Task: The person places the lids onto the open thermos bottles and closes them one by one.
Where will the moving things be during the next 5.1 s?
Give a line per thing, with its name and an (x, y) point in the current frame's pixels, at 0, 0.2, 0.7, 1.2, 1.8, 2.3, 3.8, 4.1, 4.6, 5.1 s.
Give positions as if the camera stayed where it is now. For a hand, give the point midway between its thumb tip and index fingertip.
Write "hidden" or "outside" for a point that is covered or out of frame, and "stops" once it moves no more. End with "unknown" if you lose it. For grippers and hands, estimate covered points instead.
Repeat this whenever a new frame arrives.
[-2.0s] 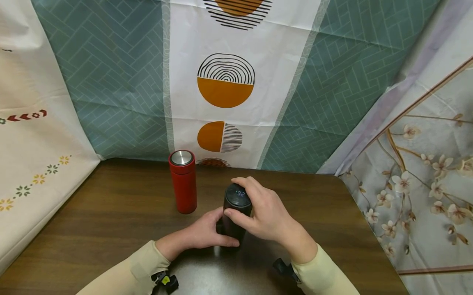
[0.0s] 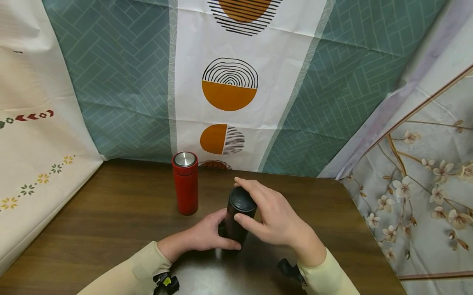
black thermos lid: (242, 202) (242, 203) (242, 203) (243, 202) (244, 203) (243, 204) (241, 196) (240, 195) (236, 184) (234, 175)
black thermos bottle: (236, 229) (235, 228) (236, 229) (236, 229) (236, 230) (236, 230) (233, 222) (233, 221) (229, 210) (226, 202)
left hand: (239, 231) (239, 231) (240, 231) (242, 231) (242, 230) (241, 231) (241, 222) (240, 222) (233, 214) (229, 202)
right hand: (232, 198) (231, 199) (232, 202) (234, 200) (235, 202) (233, 205) (231, 194) (229, 193) (226, 182) (224, 173)

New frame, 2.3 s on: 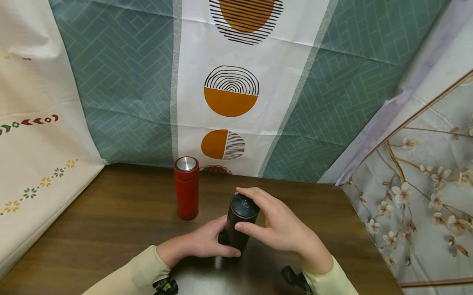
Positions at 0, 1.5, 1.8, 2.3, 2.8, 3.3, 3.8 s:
black thermos lid: (243, 209) (241, 201) (241, 200) (237, 189) (235, 180) (231, 178) (233, 174)
black thermos bottle: (236, 235) (234, 227) (233, 226) (230, 215) (227, 207) (225, 204) (227, 199)
left hand: (241, 236) (241, 227) (240, 227) (234, 219) (230, 207) (228, 205) (229, 200)
right hand: (234, 209) (231, 199) (230, 197) (227, 187) (225, 178) (223, 176) (225, 170)

